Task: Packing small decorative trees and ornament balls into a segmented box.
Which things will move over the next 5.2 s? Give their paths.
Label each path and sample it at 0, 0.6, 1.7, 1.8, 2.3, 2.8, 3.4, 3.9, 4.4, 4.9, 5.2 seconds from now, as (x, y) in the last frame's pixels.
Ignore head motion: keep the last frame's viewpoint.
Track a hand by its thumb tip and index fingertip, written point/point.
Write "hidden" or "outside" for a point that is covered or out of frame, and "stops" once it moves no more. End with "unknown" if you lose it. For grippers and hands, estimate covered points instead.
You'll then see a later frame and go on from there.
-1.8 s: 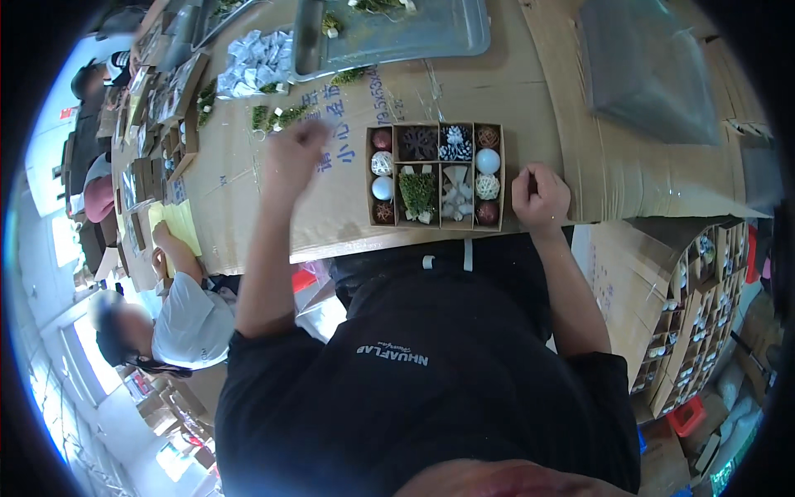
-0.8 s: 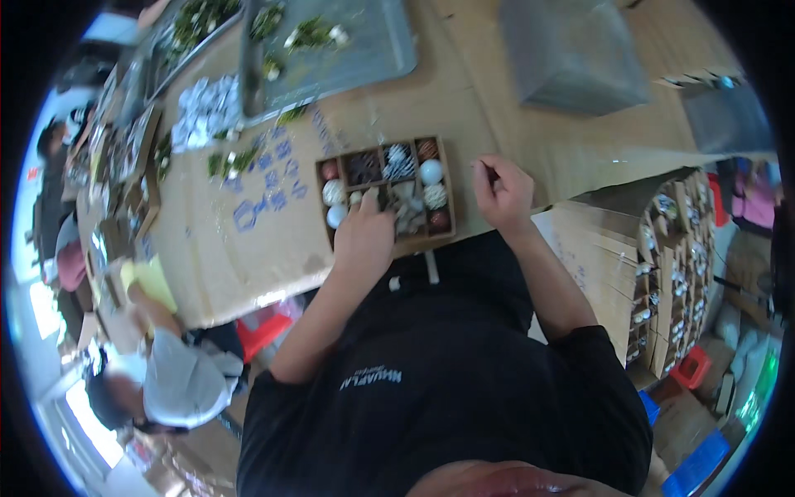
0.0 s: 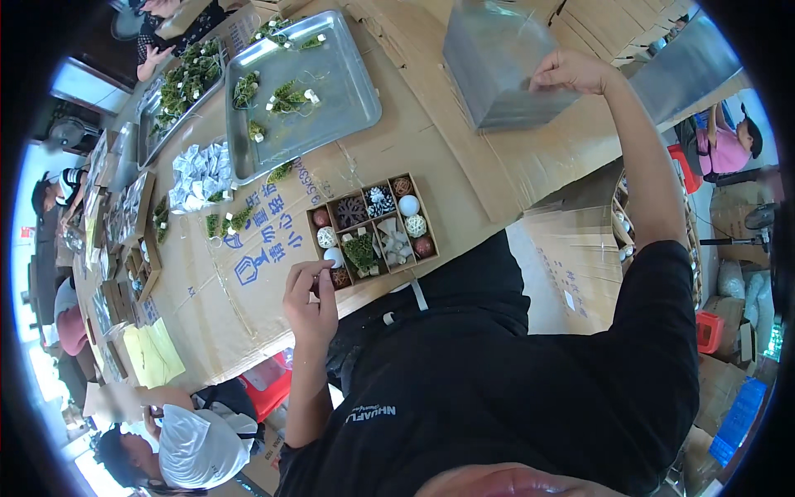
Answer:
segmented cardboard ornament box: (371, 232) (371, 232) (371, 232) (370, 230) (353, 247) (253, 290) (195, 364) hidden hidden hidden hidden
clear plastic lid: hidden (501, 50) (372, 229) (372, 229) (356, 244) (255, 288) (195, 363) hidden hidden hidden hidden
segmented cardboard ornament box: hidden hidden hidden hidden hidden hidden hidden hidden (392, 205) (337, 225) (332, 229)
left hand: (325, 272)/(330, 263) (324, 280)/(328, 273) (308, 239)/(303, 226) (324, 230)/(310, 218) (314, 255)/(304, 259) (270, 274)/(227, 263) (314, 285)/(289, 265) (310, 282)/(293, 266) (379, 248)/(386, 229) (296, 217)/(293, 202) (271, 258)/(275, 258)
right hand: (534, 78)/(533, 87) (548, 90)/(543, 87) (428, 193)/(426, 199) (425, 192)/(427, 196) (387, 231)/(415, 200) (312, 291)/(301, 278) unknown

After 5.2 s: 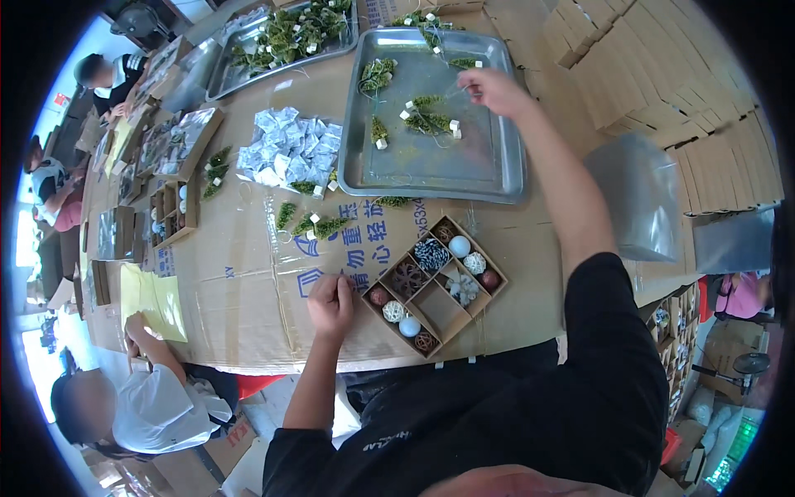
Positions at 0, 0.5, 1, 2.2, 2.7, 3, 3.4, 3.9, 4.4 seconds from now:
bunch of miniature green trees: (429, 119) (446, 118) (450, 136) (468, 372) (456, 328) (457, 321) (457, 313) (422, 308) (437, 302)
left hand: (345, 277)/(347, 277) (352, 270)/(353, 278) (350, 257)/(347, 261) (469, 334)/(476, 328) (447, 314)/(462, 270) (462, 304)/(455, 267) (461, 327)/(432, 287) (450, 338)/(450, 319) (445, 342)/(447, 323)
right hand: (458, 73)/(459, 82) (453, 141)/(454, 138) (460, 120)/(458, 126) (473, 383)/(473, 367) (451, 313)/(453, 328) (467, 292)/(456, 300) (462, 284)/(458, 282) (430, 303)/(426, 299) (450, 120)/(447, 114)

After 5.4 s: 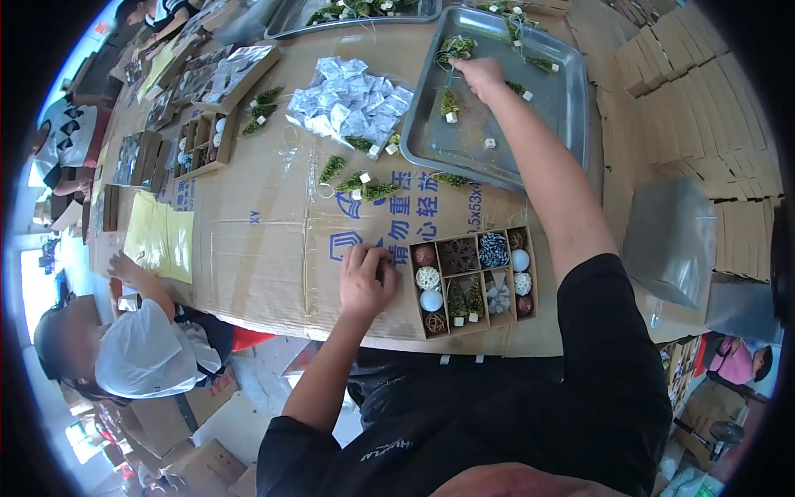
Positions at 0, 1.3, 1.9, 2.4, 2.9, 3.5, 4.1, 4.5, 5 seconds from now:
bunch of miniature green trees: (507, 87) (479, 335) (470, 307) (463, 286) (471, 299) (462, 299) stops
left hand: (384, 263)/(385, 256) (483, 300)/(495, 297) (479, 311)/(521, 288) (428, 340)/(469, 294) (457, 331)/(476, 302) (451, 327)/(469, 292) (458, 320)/(478, 286) (465, 313)/(476, 277) (453, 317)/(462, 287)
right hand: (451, 65)/(464, 74) (479, 362)/(492, 344) (484, 308)/(481, 321) (466, 315)/(464, 335) (373, 86)/(378, 83) (485, 292)/(492, 294) (472, 281)/(472, 276) (673, 283)/(676, 276) (677, 272)/(676, 276)

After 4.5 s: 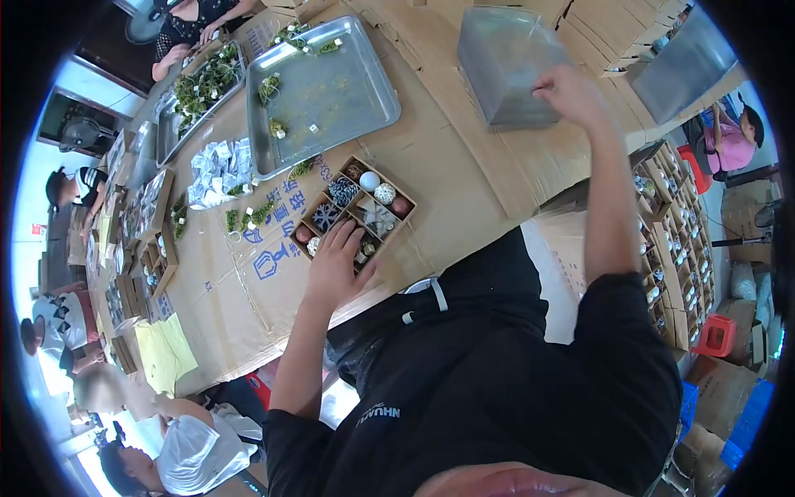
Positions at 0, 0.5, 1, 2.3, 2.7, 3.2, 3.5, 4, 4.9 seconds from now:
segmented cardboard ornament box: (355, 217) (355, 217) (355, 217) (350, 223) (356, 242) (342, 259) (330, 257) (218, 327) (218, 327)
clear plastic lid: hidden (521, 56) (494, 50) (354, 218) (357, 240) (343, 258) (331, 257) (215, 327) (215, 327)
bunch of miniature green trees: (350, 244) (350, 244) (350, 244) (351, 244) (355, 262) (339, 280) (326, 281) hidden hidden
bunch of miniature green trees: (361, 247) (361, 247) (361, 247) (354, 245) (359, 262) (343, 280) (329, 281) hidden hidden
left hand: (373, 261)/(361, 228) (349, 265)/(339, 239) (308, 253)/(296, 231) (304, 262)/(293, 252) (300, 270)/(295, 266) (299, 292)/(295, 296) (303, 305)/(278, 297) (325, 283)/(310, 268) (352, 271)/(343, 256)
right hand: (537, 94)/(539, 88) (536, 84)/(544, 89) (528, 54)/(530, 48) (375, 145)/(386, 165) (378, 201)/(393, 197) (370, 229)/(383, 208) (357, 235)/(366, 208) unknown

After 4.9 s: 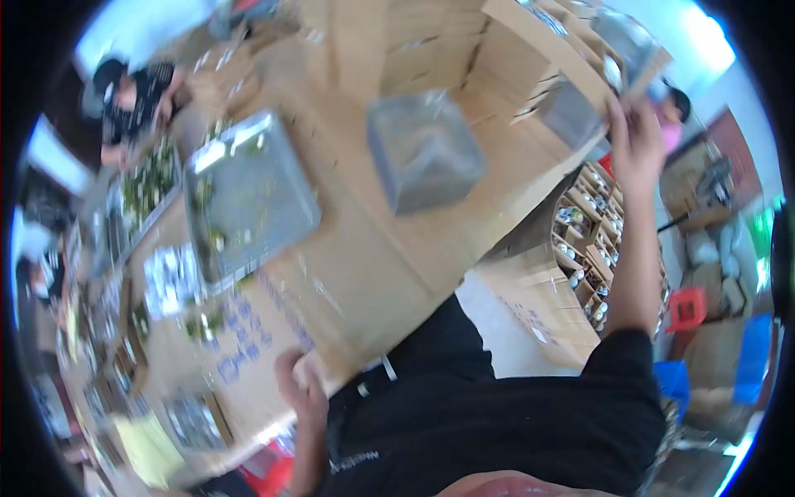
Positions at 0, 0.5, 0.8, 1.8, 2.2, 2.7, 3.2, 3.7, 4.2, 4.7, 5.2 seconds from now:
segmented cardboard ornament box: (579, 47) (310, 342) (302, 337) stops
bunch of miniature green trees: (208, 196) (208, 196) (208, 196) (215, 135) (219, 211) (209, 273) (287, 353) (301, 352) (311, 352) (316, 357) (320, 357)
bunch of miniature green trees: hidden hidden (218, 138) (218, 138) (218, 138) (218, 138) (218, 138) (218, 138) (218, 138) (218, 138) (233, 131)
left hand: (309, 365)/(299, 353) (307, 370)/(299, 354) (257, 330)/(253, 313) (244, 346)/(244, 336) (244, 343)/(245, 333) (234, 285)/(168, 268) (276, 328)/(282, 317) (330, 330)/(266, 327) (353, 366)/(325, 347) (349, 375)/(326, 354) (345, 378)/(330, 354)
right hand: (612, 103)/(618, 114) (355, 396)/(361, 389) (233, 201)/(244, 197) (238, 119)/(226, 120) (231, 213)/(229, 208) (171, 232)/(179, 239) (325, 373)/(298, 357) (299, 334)/(304, 330) (304, 351)/(305, 348) (228, 242)/(234, 234) (241, 126)/(249, 125)

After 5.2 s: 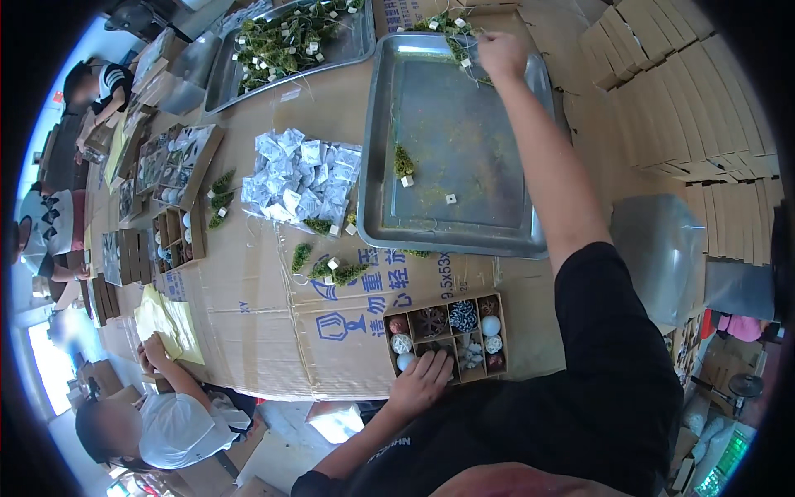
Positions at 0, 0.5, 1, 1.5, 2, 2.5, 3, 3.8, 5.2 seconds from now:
bunch of miniature green trees: (460, 31) (534, 101) (514, 252) (499, 369) (414, 345) (432, 344) (446, 342) (440, 351) (440, 351)
single miniature green tree: hidden hidden (425, 164) (410, 131) stops
left hand: (447, 384)/(448, 357) (447, 367)/(438, 338) (443, 146)/(417, 149) (508, 374)/(516, 359) (434, 350)/(434, 339) (438, 361)/(466, 350) (421, 383)/(458, 339) (388, 375)/(374, 356) (442, 367)/(444, 342)
right hand: (475, 33)/(482, 38) (551, 8)/(559, 26) (525, 219)/(524, 230) (542, 360)/(534, 350) (464, 414)/(463, 403) (440, 363)/(433, 374) (460, 373)/(453, 381) (317, 207)/(344, 185) (653, 295)/(661, 290)

